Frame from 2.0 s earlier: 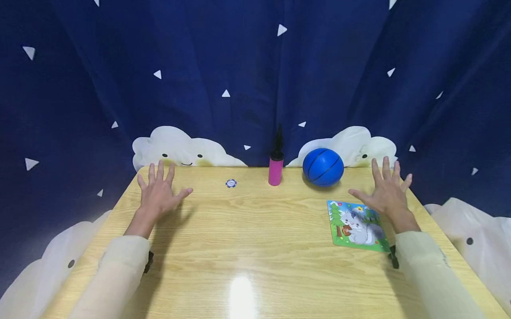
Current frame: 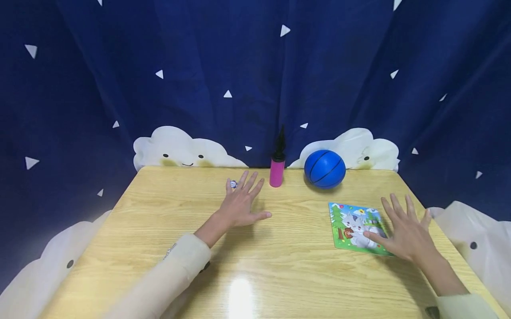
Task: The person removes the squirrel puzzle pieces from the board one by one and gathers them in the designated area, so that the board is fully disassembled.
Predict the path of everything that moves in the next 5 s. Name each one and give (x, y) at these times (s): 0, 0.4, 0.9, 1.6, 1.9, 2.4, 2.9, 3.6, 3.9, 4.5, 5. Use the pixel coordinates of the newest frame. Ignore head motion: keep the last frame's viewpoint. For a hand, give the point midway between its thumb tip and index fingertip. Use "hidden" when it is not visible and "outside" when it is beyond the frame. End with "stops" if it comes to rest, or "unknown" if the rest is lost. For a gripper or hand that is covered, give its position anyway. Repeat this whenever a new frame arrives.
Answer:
squirrel puzzle board: (359, 228) (359, 228) (359, 228) (359, 228) (358, 228) (340, 227) (312, 225) (277, 227) (263, 234) (256, 237) (257, 237)
puzzle piece with small trees: (372, 215) (372, 215) (372, 215) (372, 216) (372, 216) (354, 214) (326, 212) (291, 214) (277, 219) (271, 222) (271, 222)
puzzle piece with blue sky: (354, 212) (354, 212) (354, 212) (356, 212) (356, 212) (338, 211) (311, 209) (277, 213) (263, 218) (256, 220) (257, 220)
puzzle piece with pine treetop: (339, 213) (339, 213) (339, 213) (339, 213) (338, 213) (322, 212) (297, 210) (262, 214) (248, 219) (241, 222) (241, 221)
puzzle piece with squirrel tail: (375, 229) (375, 229) (375, 229) (375, 231) (374, 231) (356, 229) (328, 226) (292, 227) (279, 234) (271, 236) (273, 237)
puzzle piece with squirrel face: (359, 226) (359, 226) (359, 226) (358, 226) (357, 227) (340, 225) (312, 223) (277, 226) (263, 232) (256, 235) (256, 235)
left hand: (269, 196) (300, 203) (321, 216) (344, 242) (344, 244) (325, 241) (298, 238) (261, 243) unknown
right hand: (376, 214) (379, 224) (380, 233) (378, 246) (376, 247) (357, 246) (330, 246) (296, 250) (283, 257) (276, 260) (282, 243)

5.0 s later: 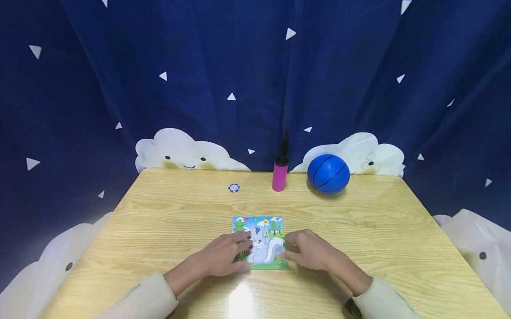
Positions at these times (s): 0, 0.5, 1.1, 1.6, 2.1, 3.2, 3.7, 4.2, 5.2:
puzzle piece with small trees: (274, 227) (274, 227) (274, 227) (273, 226) (272, 225) (300, 220) (332, 223) (345, 225) hidden
left hand: (253, 253) (269, 249) unknown
right hand: (285, 249) (285, 225) (278, 226) (278, 227) (277, 225) (307, 213) (336, 216) (349, 219) (321, 215)

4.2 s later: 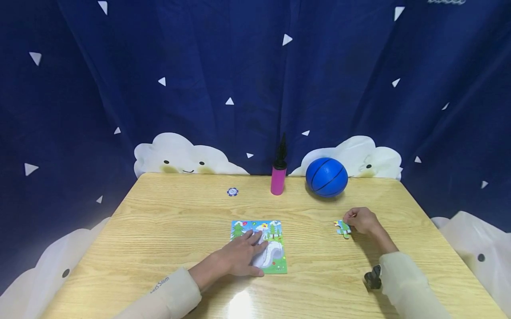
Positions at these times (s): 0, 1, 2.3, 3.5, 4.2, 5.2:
puzzle piece with blue sky: (258, 228) (258, 228) (256, 228) (255, 227) (282, 224) (318, 225)
left hand: (268, 257) (267, 256) (254, 259) stops
right hand: (348, 221) (319, 218) (263, 226) (264, 223) (291, 218) (326, 220)

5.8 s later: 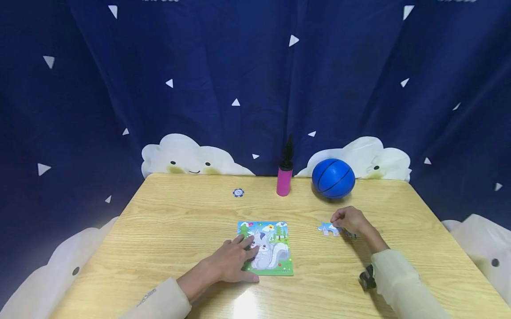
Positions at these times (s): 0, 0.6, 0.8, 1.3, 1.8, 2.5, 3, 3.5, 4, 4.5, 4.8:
puzzle piece with pine treetop: (247, 230) (247, 230) (247, 230) (247, 230) (247, 230) (246, 232) (246, 231) (266, 227) (295, 225) (308, 228) (309, 229)
right hand: (336, 223) (315, 218) (300, 219) (267, 223) (255, 228) (254, 227) (257, 225) (274, 219) (303, 219) (314, 221) (315, 222)

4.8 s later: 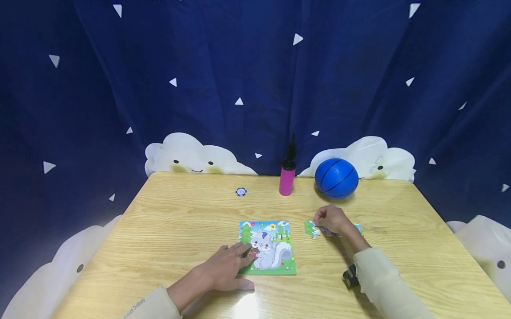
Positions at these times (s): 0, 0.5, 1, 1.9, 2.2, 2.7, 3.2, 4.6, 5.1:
puzzle piece with squirrel tail: (282, 246) (282, 246) (282, 246) (283, 246) (281, 244) (286, 242) (319, 232) (361, 250) (360, 249)
left hand: (258, 269) (259, 265) (267, 273) (277, 280) unknown
right hand: (318, 222) (315, 221) (298, 233) (286, 241) (287, 238) (296, 231) (326, 225) (368, 242) (358, 234)

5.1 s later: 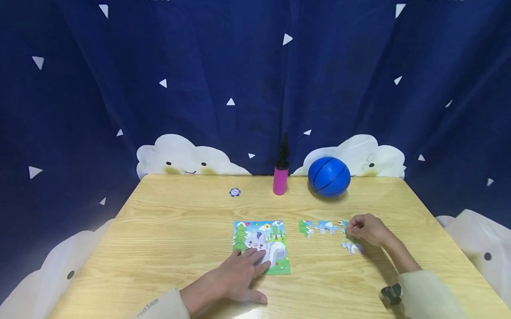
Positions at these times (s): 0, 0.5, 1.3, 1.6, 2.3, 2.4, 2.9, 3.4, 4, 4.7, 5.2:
puzzle piece with squirrel face: (260, 244) (260, 244) (260, 244) (260, 244) (259, 244) (259, 245) (268, 241) (298, 239) (327, 243) (332, 247) (333, 248)
left hand: (272, 280) (270, 280) (256, 278) (256, 278) unknown
right hand: (351, 231) (311, 226) (267, 233) (263, 235) (263, 235) (263, 235) (272, 228) (301, 226) (329, 230) (333, 233) (315, 224)

